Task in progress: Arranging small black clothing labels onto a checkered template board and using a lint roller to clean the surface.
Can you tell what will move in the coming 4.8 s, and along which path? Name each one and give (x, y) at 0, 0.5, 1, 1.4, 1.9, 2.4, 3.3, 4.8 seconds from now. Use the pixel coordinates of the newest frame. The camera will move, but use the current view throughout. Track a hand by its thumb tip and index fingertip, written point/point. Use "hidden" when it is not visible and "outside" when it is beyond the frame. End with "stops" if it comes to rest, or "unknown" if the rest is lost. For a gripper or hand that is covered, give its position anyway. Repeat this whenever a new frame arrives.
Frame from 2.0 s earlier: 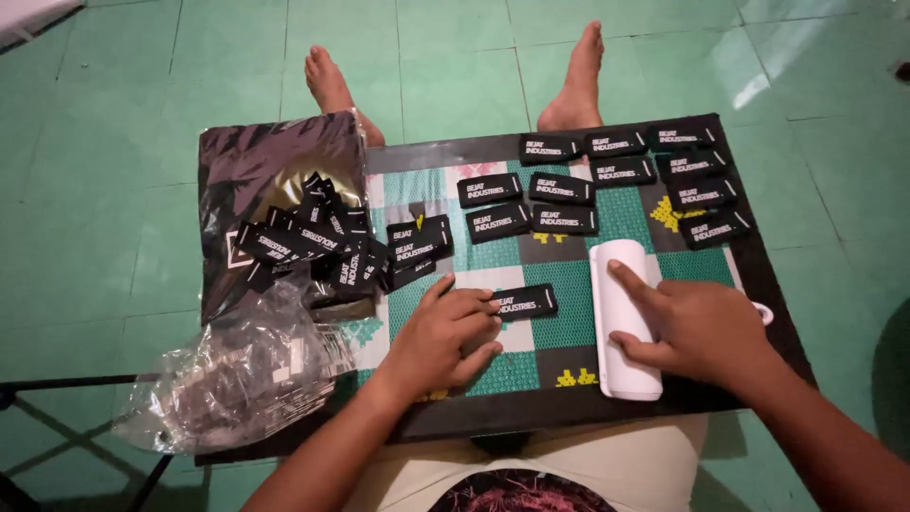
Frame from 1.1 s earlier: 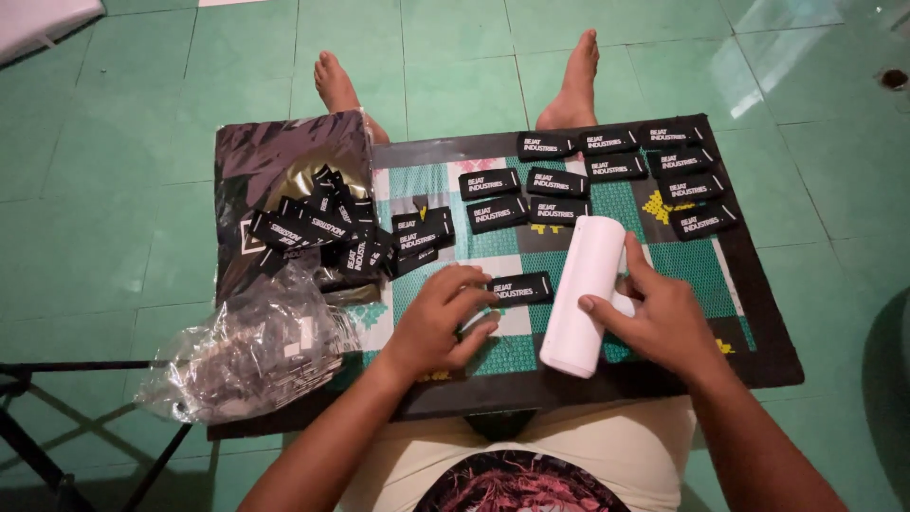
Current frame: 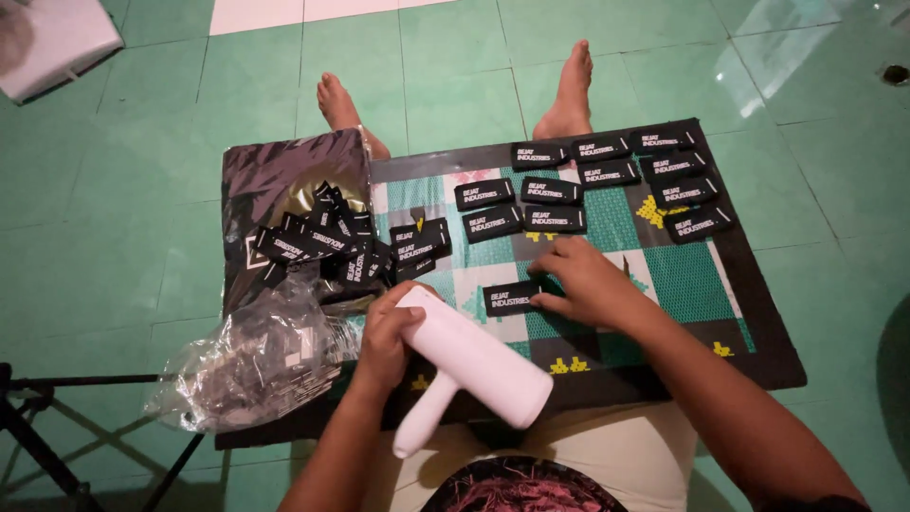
white lint roller: (472, 358) (471, 373) (510, 349) (529, 343) (535, 348) stops
black clothing label with white text: (515, 297) (515, 297) (589, 283) (595, 280) (597, 280) (600, 277) (602, 279) (601, 285)
left hand: (423, 315)/(441, 297) (449, 321)/(464, 297) (507, 286)/(512, 275) (538, 280)/(511, 270) (563, 306)/(553, 268) (568, 304)/(568, 270) (567, 304)/(566, 283) (580, 293)/(588, 298)
right hand: (536, 303)/(539, 274) (535, 307)/(542, 287) (609, 291)/(612, 266) (621, 292)/(625, 263) (614, 298)/(620, 266) (618, 294)/(623, 269) (618, 296)/(625, 280) (626, 298)/(627, 271)

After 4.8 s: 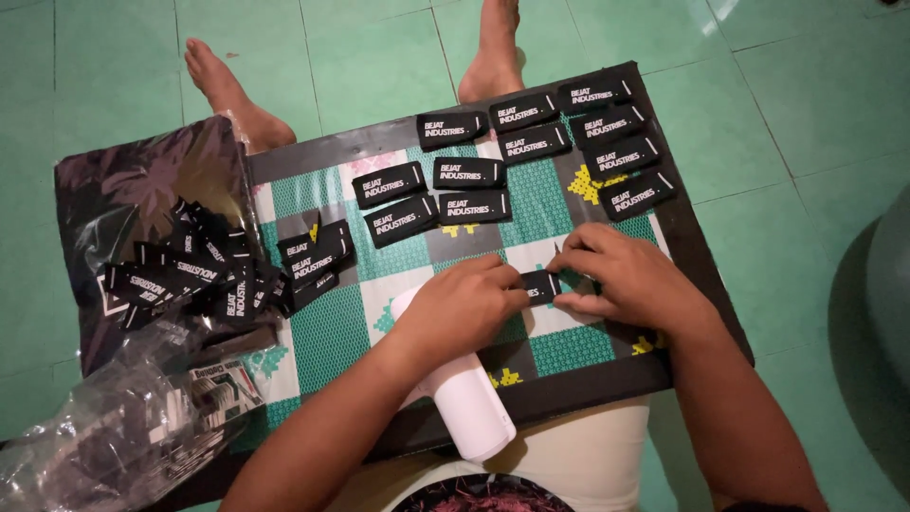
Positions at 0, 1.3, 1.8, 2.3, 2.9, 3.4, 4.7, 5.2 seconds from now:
white lint roller: (455, 377) (455, 377) (455, 377) (456, 372) (472, 360) (510, 325) (522, 313) (502, 320)
left hand: (506, 301)/(516, 306) (508, 299)/(521, 310) (509, 319)/(498, 302) (511, 480)/(435, 333) (513, 454)/(461, 329) (533, 426)/(506, 291) (545, 405)/(549, 290) (526, 411)/(527, 294)
right hand: (560, 300)/(559, 267) (560, 325)/(557, 308) (557, 329)/(552, 307) (565, 342)/(554, 303) (569, 348)/(552, 303) (568, 346)/(554, 307) (561, 341)/(557, 304) (560, 341)/(554, 303)

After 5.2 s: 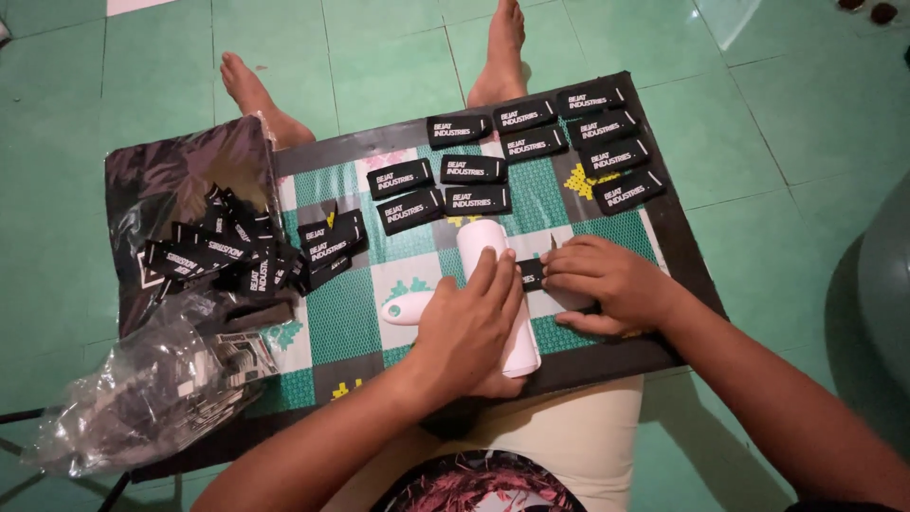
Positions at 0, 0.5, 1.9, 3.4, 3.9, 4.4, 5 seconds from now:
white lint roller: (498, 299) (485, 303) (517, 300) (462, 314) (502, 307) (522, 304) (505, 309)
left hand: (518, 382)/(520, 272) (507, 385)/(504, 274) (533, 384)/(537, 272) (483, 395)/(477, 282) (525, 400)/(512, 278) (535, 389)/(541, 278) (526, 394)/(521, 282)

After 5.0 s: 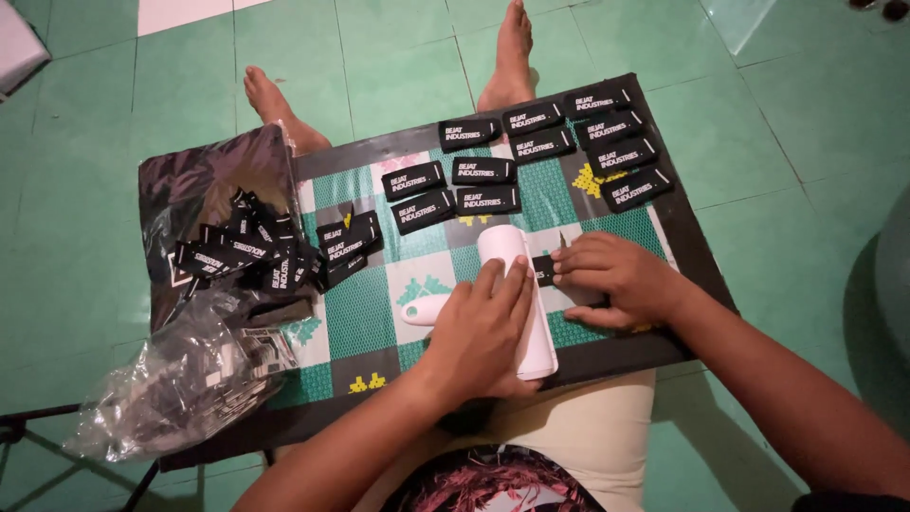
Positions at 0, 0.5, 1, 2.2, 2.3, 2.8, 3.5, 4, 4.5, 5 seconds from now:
white lint roller: (516, 303) (471, 312) (515, 298) (507, 295) (500, 295) (479, 310) (535, 308) (522, 310) (506, 312) (464, 320)
left hand: (537, 386)/(531, 276) (493, 393)/(483, 283) (530, 386)/(525, 271) (529, 374)/(521, 272) (523, 377)/(514, 272) (501, 395)/(483, 283) (552, 392)/(551, 284) (542, 393)/(539, 286) (531, 393)/(520, 289) (489, 398)/(471, 293)

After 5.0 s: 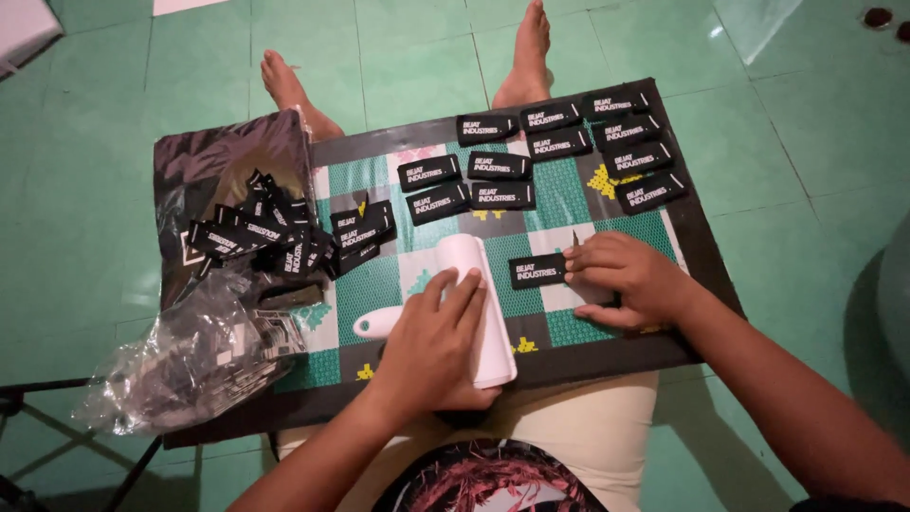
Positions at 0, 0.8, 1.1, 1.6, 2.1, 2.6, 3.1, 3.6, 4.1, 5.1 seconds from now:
white lint roller: (475, 311) (544, 305) (537, 305) (525, 307) (457, 308) (547, 300) (539, 301) (522, 302) (479, 312) (545, 296)
left hand: (496, 390)/(484, 285) (563, 389)/(563, 282) (560, 389)/(553, 282) (541, 392)/(540, 283) (475, 388)/(467, 285) (561, 383)/(565, 277) (556, 382)/(556, 277) (539, 382)/(539, 278) (500, 392)/(485, 287) (556, 375)/(562, 272)

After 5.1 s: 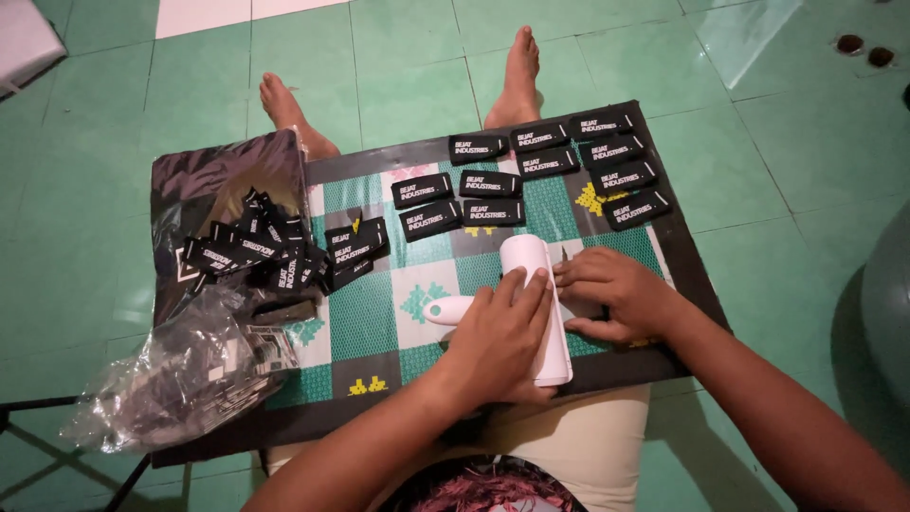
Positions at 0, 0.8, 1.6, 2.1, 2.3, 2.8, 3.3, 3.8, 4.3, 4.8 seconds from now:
white lint roller: (535, 311) (484, 317) (520, 305) (530, 309) (530, 309) (510, 313) (476, 319) (527, 312) stops
left hand: (547, 390)/(551, 288) (500, 397)/(498, 295) (541, 396)/(532, 284) (548, 390)/(549, 289) (546, 390)/(549, 291) (525, 394)/(527, 294) (494, 402)/(490, 300) (546, 401)/(542, 296) (549, 393)/(554, 298) (543, 395)/(549, 302)

